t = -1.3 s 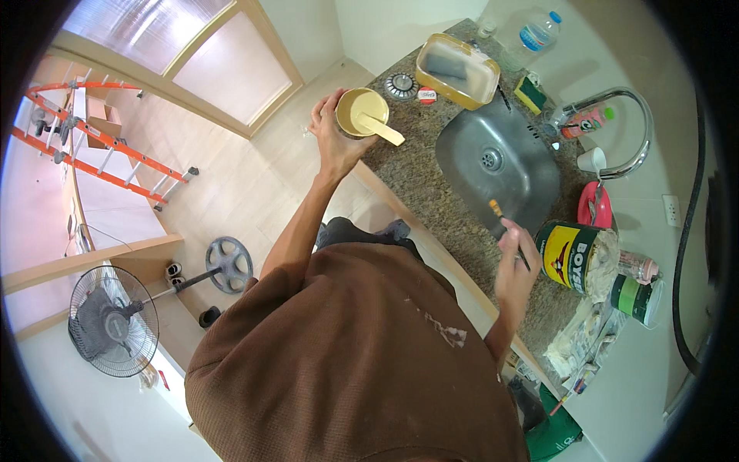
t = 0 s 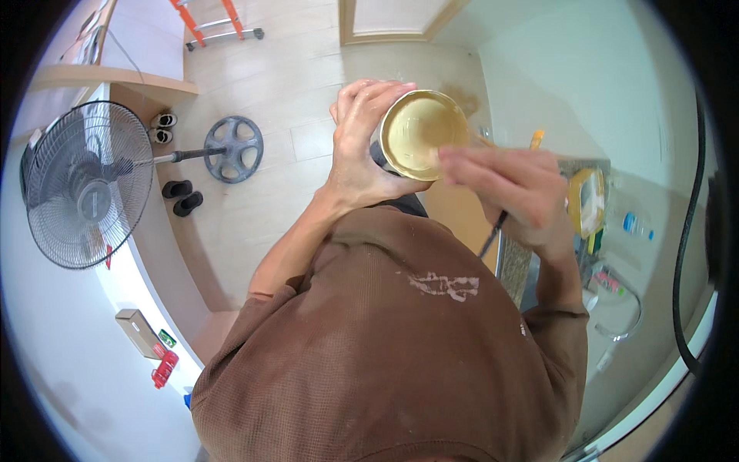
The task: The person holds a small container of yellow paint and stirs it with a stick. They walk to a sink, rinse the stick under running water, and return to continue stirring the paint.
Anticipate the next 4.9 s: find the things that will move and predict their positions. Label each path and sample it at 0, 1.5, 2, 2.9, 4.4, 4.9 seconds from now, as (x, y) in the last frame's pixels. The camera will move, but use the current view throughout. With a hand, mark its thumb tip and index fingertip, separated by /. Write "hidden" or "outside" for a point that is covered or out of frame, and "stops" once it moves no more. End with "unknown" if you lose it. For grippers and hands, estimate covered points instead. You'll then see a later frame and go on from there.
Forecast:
paper cup of yellow paint: (423, 135) outside outside outside hidden hidden
flat wooden stir stick: (432, 156) outside outside hidden hidden hidden
thin black-handled paintbrush: (506, 211) outside outside hidden hidden hidden
left hand: (427, 165)/(414, 89) outside outside unknown
right hand: (476, 181)/(462, 159) outside outside unknown

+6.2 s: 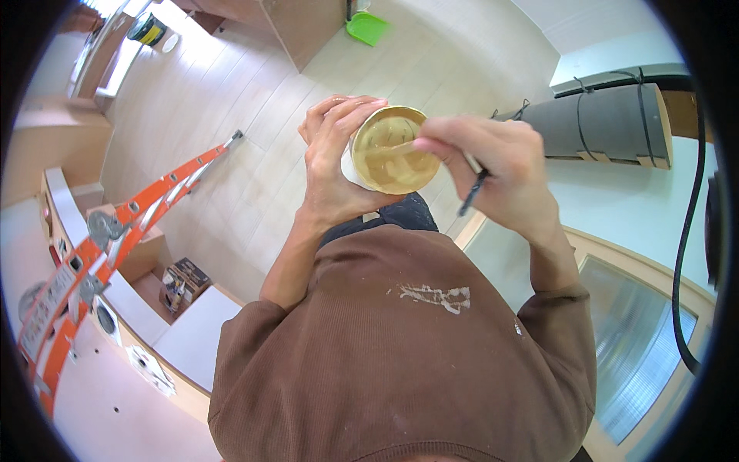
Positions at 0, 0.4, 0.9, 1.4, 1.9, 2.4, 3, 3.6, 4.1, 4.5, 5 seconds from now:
paper cup of yellow paint: (394, 150) (417, 64) (475, 5) outside outside outside outside outside outside outside outside
flat wooden stir stick: (402, 148) (438, 56) outside outside outside outside outside outside outside outside outside
thin black-handled paintbrush: (484, 174) (507, 71) (538, 12) (575, 8) (574, 7) outside outside outside outside outside outside
left hand: (402, 174)/(381, 104) (424, 93)/(409, 23) (480, 31)/outside (515, 3)/outside outside outside (517, 0)/outside (519, 4)/outside outside outside outside
right hand: (426, 148)/(425, 136) (464, 55)/(458, 36) outside outside outside outside outside outside outside outside outside

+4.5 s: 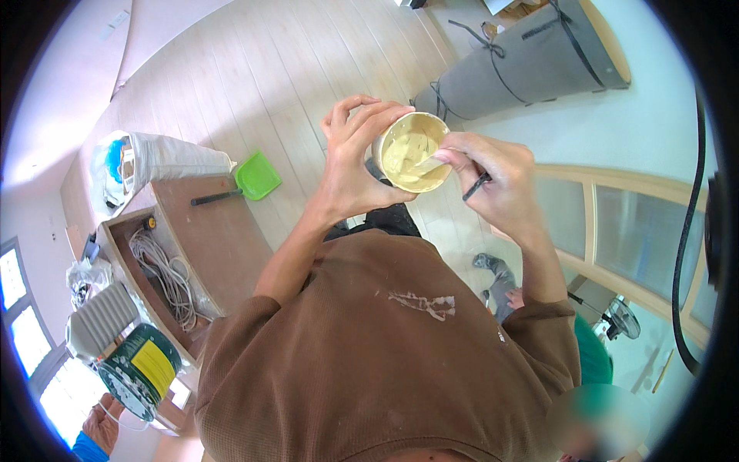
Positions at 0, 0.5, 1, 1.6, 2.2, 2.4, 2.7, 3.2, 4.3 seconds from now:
paper cup of yellow paint: (415, 152) outside outside outside outside outside stops
flat wooden stir stick: (430, 165) outside outside outside outside outside outside outside outside
thin black-handled paintbrush: (484, 178) outside outside outside outside outside outside outside outside
left hand: (408, 182)/(412, 113) (406, 21)/outside outside outside outside outside outside stops
right hand: (441, 147)/(445, 138) outside outside outside outside outside outside outside outside

